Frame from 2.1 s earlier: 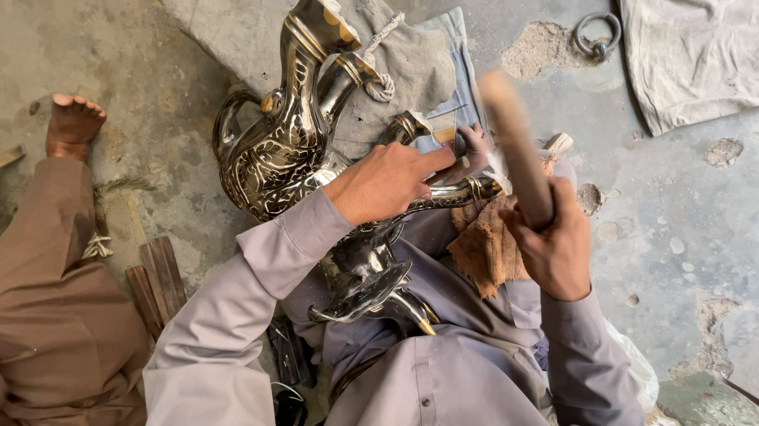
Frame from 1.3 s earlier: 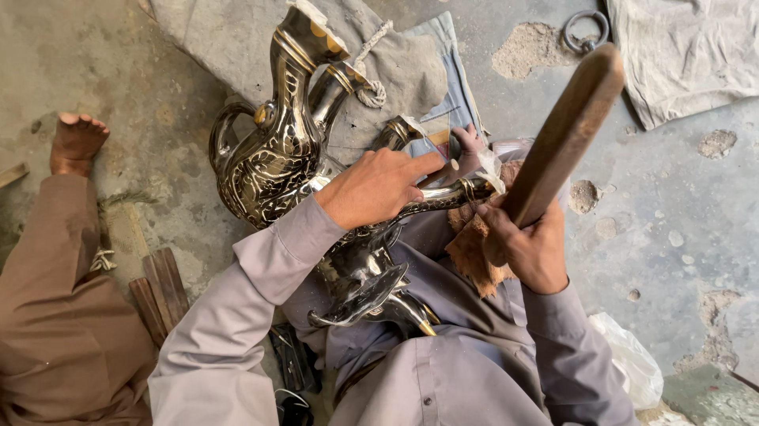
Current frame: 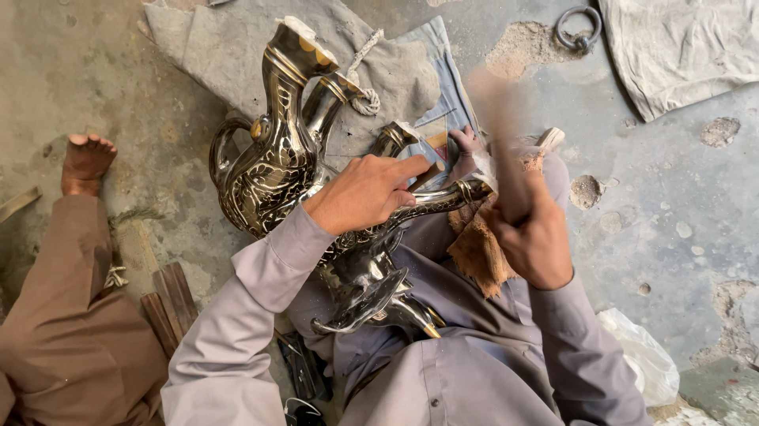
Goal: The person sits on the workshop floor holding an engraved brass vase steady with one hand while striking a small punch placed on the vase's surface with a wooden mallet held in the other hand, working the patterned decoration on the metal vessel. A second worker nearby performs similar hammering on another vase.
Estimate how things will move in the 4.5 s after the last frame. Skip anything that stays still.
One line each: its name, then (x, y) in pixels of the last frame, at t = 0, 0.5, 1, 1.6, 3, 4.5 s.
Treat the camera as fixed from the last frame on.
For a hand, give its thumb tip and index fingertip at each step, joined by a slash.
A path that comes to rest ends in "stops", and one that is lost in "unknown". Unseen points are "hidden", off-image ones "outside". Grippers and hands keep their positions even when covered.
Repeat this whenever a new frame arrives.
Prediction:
wooden mallet stick: (506, 160) (528, 150) (477, 183) (507, 161) (507, 162) (519, 122)
small metal punch: (428, 174) (425, 174) (420, 178) (407, 173) (385, 174) (383, 178)
left hand: (410, 196)/(426, 163) (408, 197)/(423, 164) (408, 201)/(418, 169) (401, 200)/(407, 164) (386, 202)/(372, 181) (384, 204)/(377, 177)
right hand: (485, 212)/(511, 191) (480, 211)/(507, 190) (495, 230)/(512, 200) (527, 200)/(530, 157) (528, 172)/(509, 134) (500, 191)/(515, 147)

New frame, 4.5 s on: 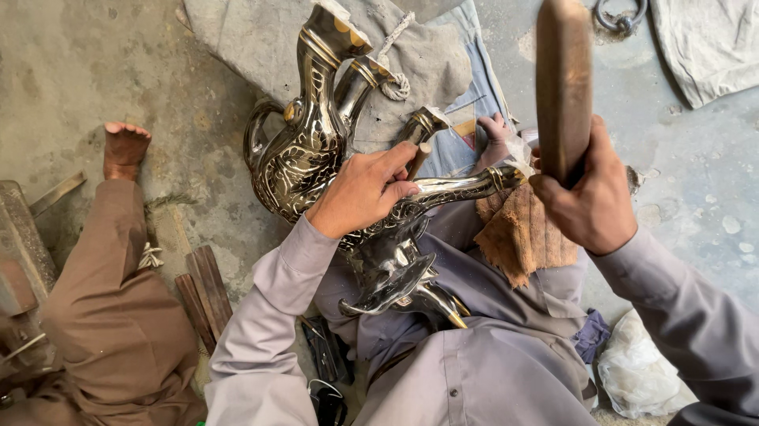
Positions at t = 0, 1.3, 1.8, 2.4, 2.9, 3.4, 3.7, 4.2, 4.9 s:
wooden mallet stick: (565, 101) (524, 159) (525, 172) (525, 187) (516, 193) (541, 195) (510, 197) (527, 205) (549, 230)
small metal punch: (417, 160) (416, 164) (412, 170) (411, 176) (410, 178) (407, 187) (405, 190) (405, 195) (419, 202)
left hand: (417, 186)/(411, 159) (413, 189)/(410, 160) (411, 195)/(408, 164) (409, 198)/(411, 163) (405, 198)/(409, 168) (395, 201)/(406, 178) (393, 202)/(406, 178) (385, 202)/(404, 188) (421, 224)/(418, 195)
right hand: (540, 174)/(559, 128) (549, 189)/(543, 137) (557, 193)/(540, 147) (552, 202)/(532, 159) (539, 223)/(531, 174) (537, 228)/(557, 187) (539, 228)/(535, 189) (529, 228)/(546, 189) (539, 268)/(561, 236)

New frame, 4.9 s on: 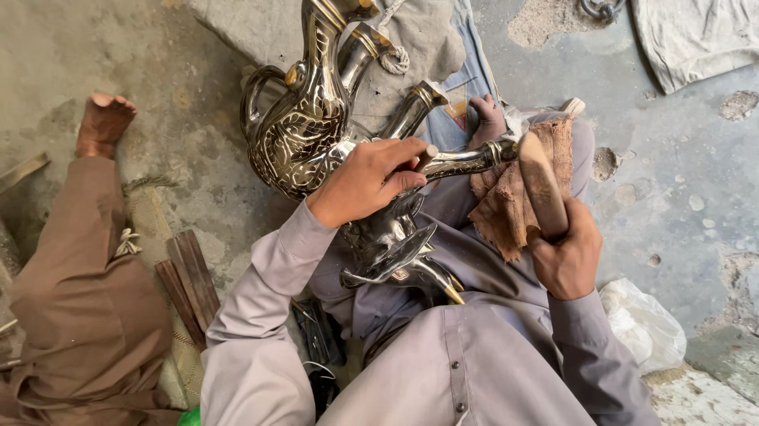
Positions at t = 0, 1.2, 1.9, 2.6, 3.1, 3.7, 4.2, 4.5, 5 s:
wooden mallet stick: (543, 192) (537, 191) (539, 192) (569, 179) (532, 199) (631, 177) (609, 173) (562, 167) (544, 177)
small metal punch: (425, 157) (436, 178) (436, 178) (445, 179) (444, 177) (454, 169) stops
left hand: (426, 180)/(424, 151) (419, 186)/(435, 165) (423, 190)/(437, 168) (427, 186)/(448, 164) (430, 186)/(451, 161) (434, 174)/(457, 158) stops
right hand: (534, 228)/(554, 197) (544, 206)/(556, 178) (552, 203)/(555, 175) (534, 206)/(565, 185) (546, 223)/(555, 188) (548, 199)/(581, 174) (535, 203)/(565, 176) (540, 203)/(565, 177) (547, 197)/(562, 172)

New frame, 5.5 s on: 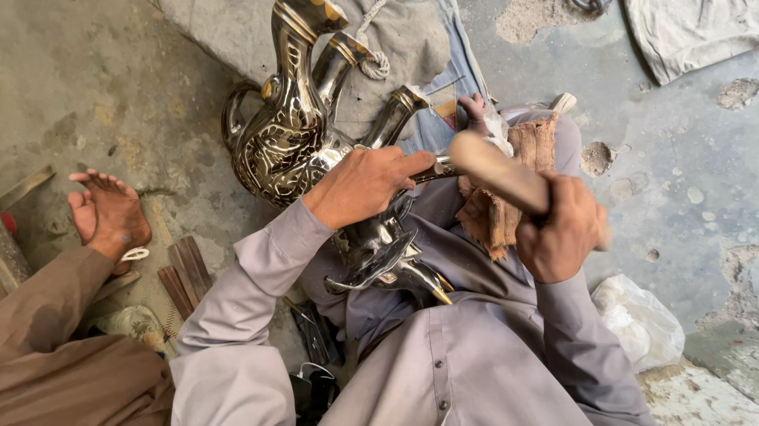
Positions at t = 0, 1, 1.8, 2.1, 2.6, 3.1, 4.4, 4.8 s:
wooden mallet stick: (519, 186) (578, 181) (527, 190) (535, 193) (535, 196) (518, 196) (549, 155) (567, 135)
small metal punch: (428, 173) (435, 173) (434, 174) (435, 175) (434, 176) (437, 175) (447, 146) (446, 145)
left hand: (413, 184)/(427, 160) (425, 185)/(435, 161) (423, 188)/(434, 163) (420, 187)/(435, 165) (419, 187)/(437, 166) (428, 188)/(444, 162) (435, 163)/(447, 134) (436, 162)/(444, 134)
right hand: (532, 206)/(540, 173) (522, 203)/(546, 191) (531, 210)/(552, 186) (513, 217)/(537, 193) (506, 222)/(541, 196) (530, 228)/(546, 192) (561, 183)/(569, 150) (552, 183)/(571, 148)

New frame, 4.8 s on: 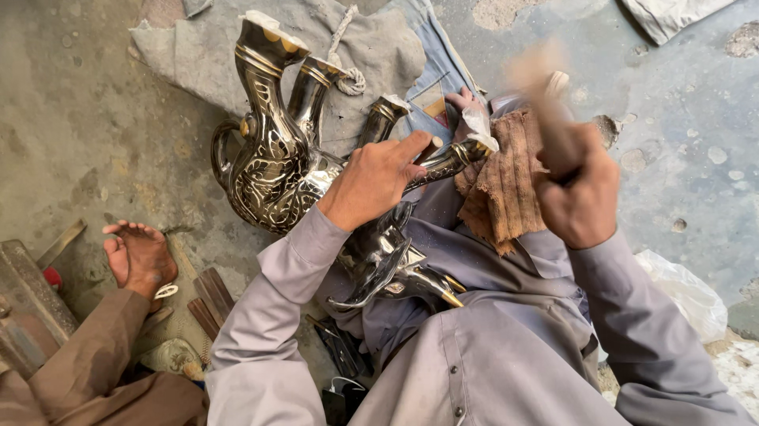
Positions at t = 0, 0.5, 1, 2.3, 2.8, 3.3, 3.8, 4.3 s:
wooden mallet stick: (551, 121) (530, 151) (559, 124) (538, 146) (511, 159) (565, 139) (522, 153) (552, 140)
right hand: (545, 172)/(558, 134) (548, 170)/(545, 140) (537, 172)/(557, 135) (527, 197)/(548, 164) (526, 190)/(534, 156) (519, 183)/(547, 156) (523, 189)/(541, 150) (516, 191)/(542, 159)

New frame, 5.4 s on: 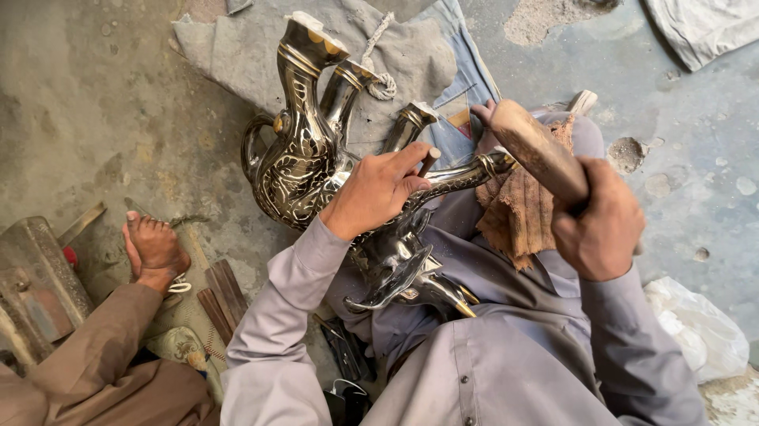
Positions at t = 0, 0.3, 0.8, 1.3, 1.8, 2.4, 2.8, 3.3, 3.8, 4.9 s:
wooden mallet stick: (550, 163) (537, 139) (542, 170) (614, 110) (541, 145) (572, 140) (545, 177) (551, 181) (562, 180) (546, 209)
small metal punch: (428, 162) (430, 163) (425, 169) (428, 166) (429, 168) (431, 169) (431, 171) (446, 182) (459, 176) (456, 191)
left hand: (428, 182)/(427, 153) (427, 181)/(426, 155) (423, 182)/(429, 154) (424, 182)/(427, 155) (423, 185)/(428, 156) (425, 186)/(431, 159) (423, 186)/(430, 160) (437, 194)/(448, 167) (445, 191)/(459, 165) (443, 197)/(458, 170)
right hand: (566, 188)/(575, 164) (552, 182)/(558, 142) (563, 188)/(550, 158) (545, 180)/(571, 141) (547, 179)/(558, 147) (544, 182)/(573, 150) (560, 203)/(558, 160) (563, 205)/(576, 179) (548, 219)/(572, 192) (559, 233)/(563, 197)

